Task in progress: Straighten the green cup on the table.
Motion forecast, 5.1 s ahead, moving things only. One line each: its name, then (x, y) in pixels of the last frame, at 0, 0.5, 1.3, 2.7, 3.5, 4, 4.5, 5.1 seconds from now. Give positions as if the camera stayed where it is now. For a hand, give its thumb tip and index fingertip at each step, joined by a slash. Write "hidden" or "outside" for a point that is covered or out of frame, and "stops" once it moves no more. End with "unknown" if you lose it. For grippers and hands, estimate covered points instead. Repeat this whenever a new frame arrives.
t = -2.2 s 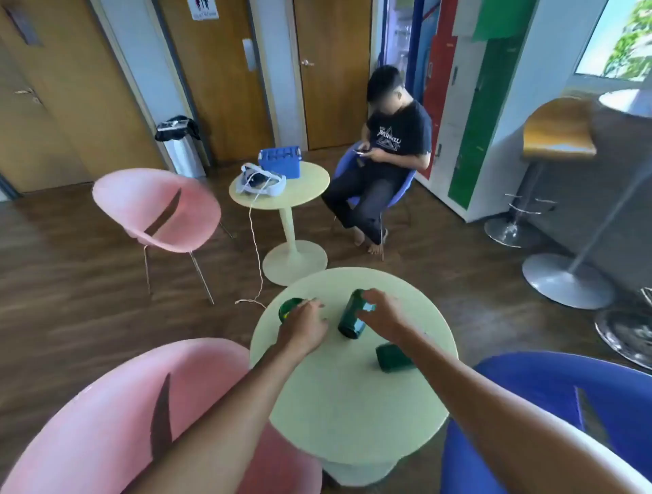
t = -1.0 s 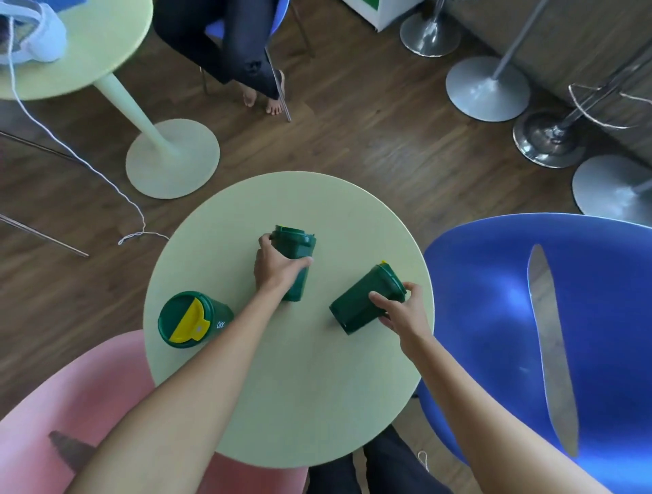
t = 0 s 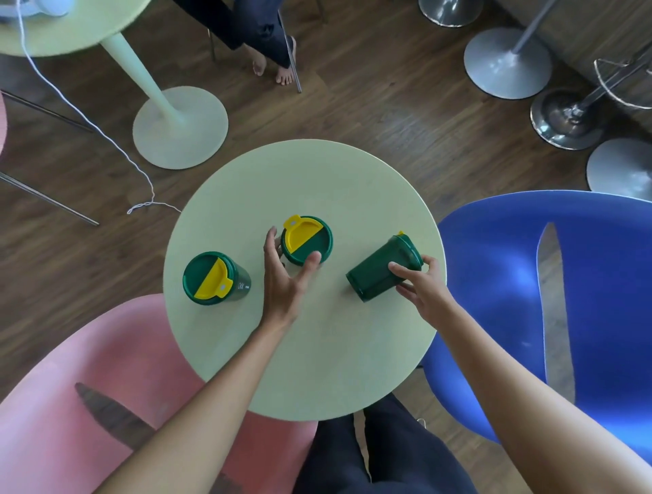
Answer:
green cup with yellow lid flap: (215, 278) (215, 278) (215, 278) (215, 278) (215, 282) (246, 272) (270, 274) (261, 267)
green cup with yellow lid flap: (306, 241) (307, 231) (306, 231) (308, 230) stops
green cup with yellow lid flap: (384, 268) (382, 262) (357, 271) (334, 274) (336, 276) (337, 275) (336, 274) (319, 279)
left hand: (319, 254)/(278, 229) (307, 229)/(291, 209) (305, 230)/(288, 211) (307, 229)/(288, 208) (214, 262)/(201, 271) (247, 276)/(225, 251) (270, 281)/(256, 252) (259, 273)/(254, 241)
right hand: (389, 267)/(409, 256) (382, 269)/(408, 252) (354, 300)/(360, 265) (327, 302)/(334, 269) (328, 308)/(332, 273) (328, 307)/(334, 273) (327, 308)/(333, 274) (309, 313)/(315, 279)

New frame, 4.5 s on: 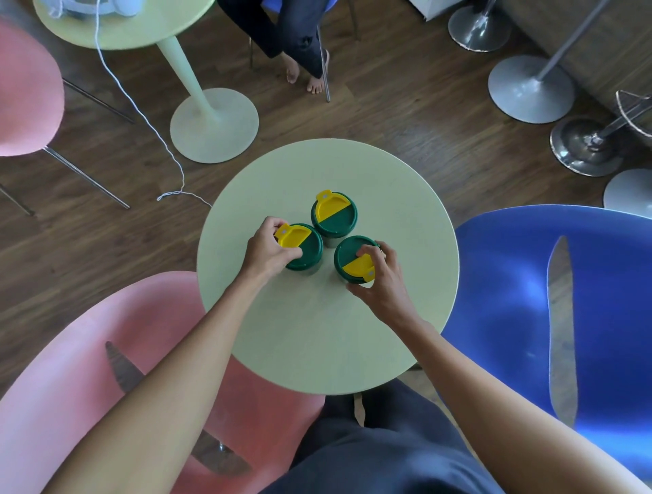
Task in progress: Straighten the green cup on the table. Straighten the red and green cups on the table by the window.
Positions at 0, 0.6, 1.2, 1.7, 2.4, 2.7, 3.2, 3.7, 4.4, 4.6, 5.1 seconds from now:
green cup with yellow lid flap: (302, 249) (295, 241) (294, 244) (288, 245) hidden hidden hidden hidden hidden hidden hidden
green cup with yellow lid flap: (357, 260) (341, 263) (336, 265) (339, 270) (339, 270) hidden hidden hidden hidden hidden hidden
left hand: (301, 254)/(290, 229) (292, 247)/(289, 220) (290, 248)/(287, 221) (360, 220)/(364, 221) outside outside outside outside outside outside outside
right hand: (348, 286)/(357, 255) (333, 289)/(341, 258) (324, 291)/(337, 259) (407, 253)/(406, 240) outside outside outside outside outside outside outside

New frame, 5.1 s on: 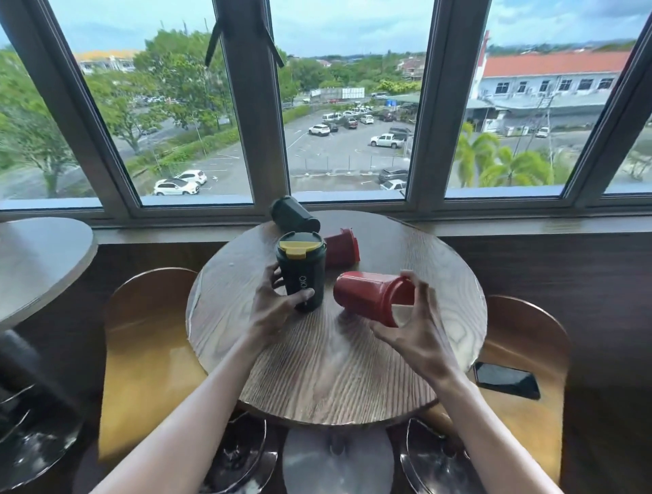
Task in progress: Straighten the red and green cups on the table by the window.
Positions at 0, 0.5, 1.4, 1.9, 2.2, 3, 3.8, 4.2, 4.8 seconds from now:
red cup with white lid flap: (374, 296) (353, 273) (356, 278) stops
red cup with white lid flap: (340, 250) (340, 250) (340, 250) (332, 238) (333, 222) (333, 226) (350, 228) stops
left hand: (310, 296)/(290, 266) (313, 300)/(289, 265) (316, 298)/(292, 266) (313, 298)/(291, 268) (314, 298)/(291, 268) (315, 297)/(292, 264) (258, 242)/(257, 235) (297, 201)/(271, 207) (313, 221)/(291, 198)
right hand: (370, 327)/(399, 272) (337, 277)/(360, 229) (381, 235)/(378, 240) (348, 247)/(345, 236) (343, 234)/(334, 204) (331, 220)/(337, 213) (347, 224)/(346, 218) stops

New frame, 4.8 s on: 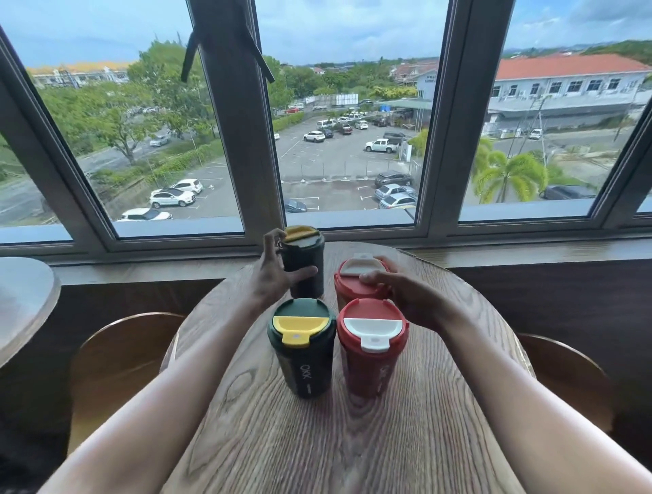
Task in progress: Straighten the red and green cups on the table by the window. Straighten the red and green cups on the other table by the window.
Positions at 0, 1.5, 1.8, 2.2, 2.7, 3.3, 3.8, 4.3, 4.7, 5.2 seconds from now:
green cup with yellow lid flap: (303, 262) (303, 280) (303, 280) (303, 280) hidden hidden hidden hidden hidden hidden
left hand: (313, 269)/(286, 240) (285, 259)/(286, 257) (211, 282)/(214, 280) outside outside outside outside outside outside outside
right hand: (360, 282)/(355, 265) (365, 258)/(372, 246) (264, 262)/(265, 248) outside outside outside outside outside outside outside

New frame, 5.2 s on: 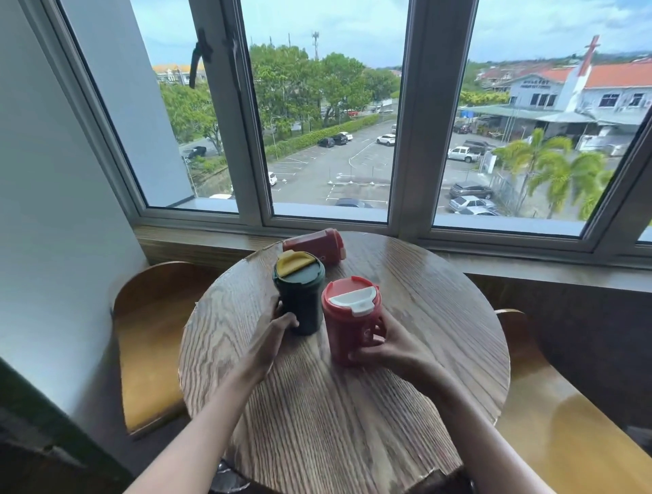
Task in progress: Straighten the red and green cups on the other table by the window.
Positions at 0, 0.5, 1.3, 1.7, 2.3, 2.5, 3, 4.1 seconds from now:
green cup with yellow lid flap: (300, 291) (300, 298) (302, 307) (302, 306) stops
red cup with white lid flap: (317, 245) (317, 245) (317, 245) (312, 247) (308, 254) (314, 248) (333, 253) (331, 259)
left hand: (300, 324)/(301, 298) (324, 332)/(285, 304) (330, 334)/(292, 293) (328, 333)/(293, 294) (329, 331)/(293, 291) (329, 331)/(294, 291) (328, 333)/(295, 291) (330, 338)/(298, 294)
right hand: (351, 361)/(352, 309) (338, 346)/(361, 298) (338, 255)/(345, 239) (322, 256)/(326, 243) (330, 259)/(332, 246) (334, 254)/(336, 241) (350, 258)/(342, 252) (343, 241)/(345, 237)

